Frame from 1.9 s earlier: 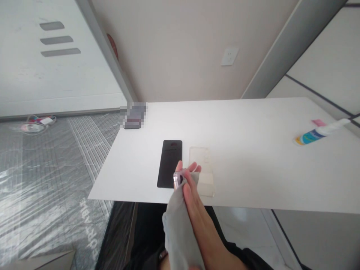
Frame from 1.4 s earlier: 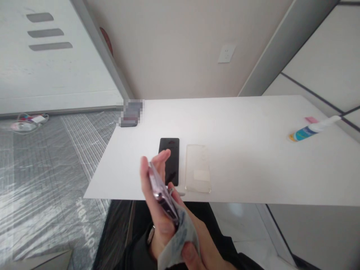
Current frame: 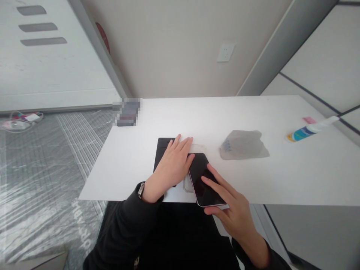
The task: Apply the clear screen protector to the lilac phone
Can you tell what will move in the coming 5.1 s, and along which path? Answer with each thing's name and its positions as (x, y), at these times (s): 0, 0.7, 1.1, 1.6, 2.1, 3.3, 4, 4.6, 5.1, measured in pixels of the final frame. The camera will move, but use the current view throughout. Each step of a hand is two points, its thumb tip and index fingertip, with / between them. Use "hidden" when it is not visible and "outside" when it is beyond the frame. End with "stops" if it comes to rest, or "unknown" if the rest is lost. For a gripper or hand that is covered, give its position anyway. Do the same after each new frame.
lilac smartphone: (205, 180) (202, 176) (203, 167) (199, 166) (204, 166) (193, 164) (190, 166) stops
clear phone case: (195, 167) (198, 169) (205, 167) (200, 166) (205, 166) (190, 163) hidden hidden hidden
grey cleaning cloth: (244, 146) (244, 146) (244, 146) (244, 146) (244, 146) (244, 146) (244, 146) (189, 152) (191, 146)
left hand: (192, 155)/(192, 141) (191, 155)/(195, 147) (194, 150)/(197, 139) (190, 142)/(189, 133) (197, 189)/(194, 192) (189, 187)/(196, 179) (185, 192)/(192, 180) (190, 204)/(195, 190) (188, 202)/(196, 192)
right hand: (202, 210)/(200, 177) (197, 203)/(203, 172) (199, 194)/(212, 162) (207, 193)/(204, 172) (209, 192)/(207, 176) (198, 148)/(200, 149) (218, 141)/(216, 138) (188, 174)/(178, 162) (188, 184)/(178, 162)

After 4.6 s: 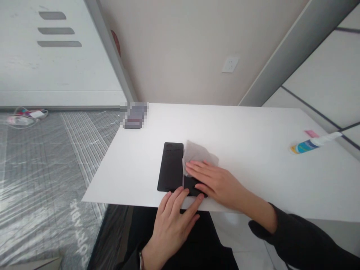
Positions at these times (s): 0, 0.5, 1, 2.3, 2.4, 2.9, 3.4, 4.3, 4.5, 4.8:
grey cleaning cloth: (198, 158) (200, 152) (198, 163) (197, 164) (195, 169) (204, 153) (200, 165) (181, 149) (176, 161) (167, 169)
left hand: (196, 210)/(201, 197) (192, 209)/(202, 199) (186, 207)/(201, 197) (190, 208)/(204, 199) (190, 208)/(204, 200) (189, 208)/(203, 199) (187, 210)/(202, 200) stops
right hand: (195, 180)/(184, 167) (194, 190)/(184, 167) (200, 211)/(187, 179) (203, 206)/(187, 178) (204, 206)/(187, 182) (204, 187)/(192, 169) (203, 183)/(194, 178) (177, 162)/(177, 164) (174, 168)/(175, 172) (167, 176)/(170, 180)

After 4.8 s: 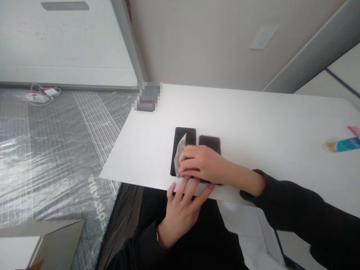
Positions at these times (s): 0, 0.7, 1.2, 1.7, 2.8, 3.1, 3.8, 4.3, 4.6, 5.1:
grey cleaning cloth: (181, 154) (179, 154) (229, 122) (256, 152) (263, 177) (261, 224) (268, 228) (262, 227) (268, 223) (349, 149)
left hand: (197, 195)/(211, 185) (195, 195)/(209, 185) (193, 194)/(205, 183) (204, 199)/(211, 184) (259, 166)/(264, 171) (293, 200)/(285, 200) (254, 220)/(238, 228) (237, 226)/(236, 232) (234, 218)/(225, 232) (299, 152)/(280, 152)
right hand: (181, 162)/(183, 165) (174, 160)/(178, 162) (224, 107)/(223, 111) (258, 136)/(251, 130) (293, 180)/(286, 169) (292, 203)/(281, 203) (297, 237)/(293, 242) (284, 239)/(282, 235) (307, 225)/(283, 230) outside/(345, 158)

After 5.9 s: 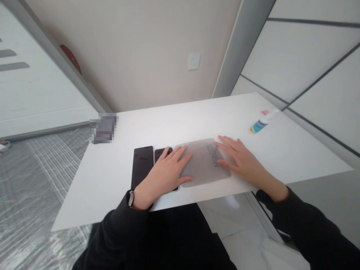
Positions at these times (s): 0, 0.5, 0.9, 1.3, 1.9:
small spray bottle: (262, 123) (260, 124) (229, 155) (231, 163) (223, 156)
left hand: (190, 177)/(191, 154) (175, 195)/(174, 165) (177, 190)/(176, 162) (172, 188)/(172, 164) (149, 178)/(157, 168)
right hand: (218, 158)/(215, 144) (250, 125)/(254, 119) (226, 145)/(219, 142) (222, 155)/(216, 140) (213, 158)/(206, 145)

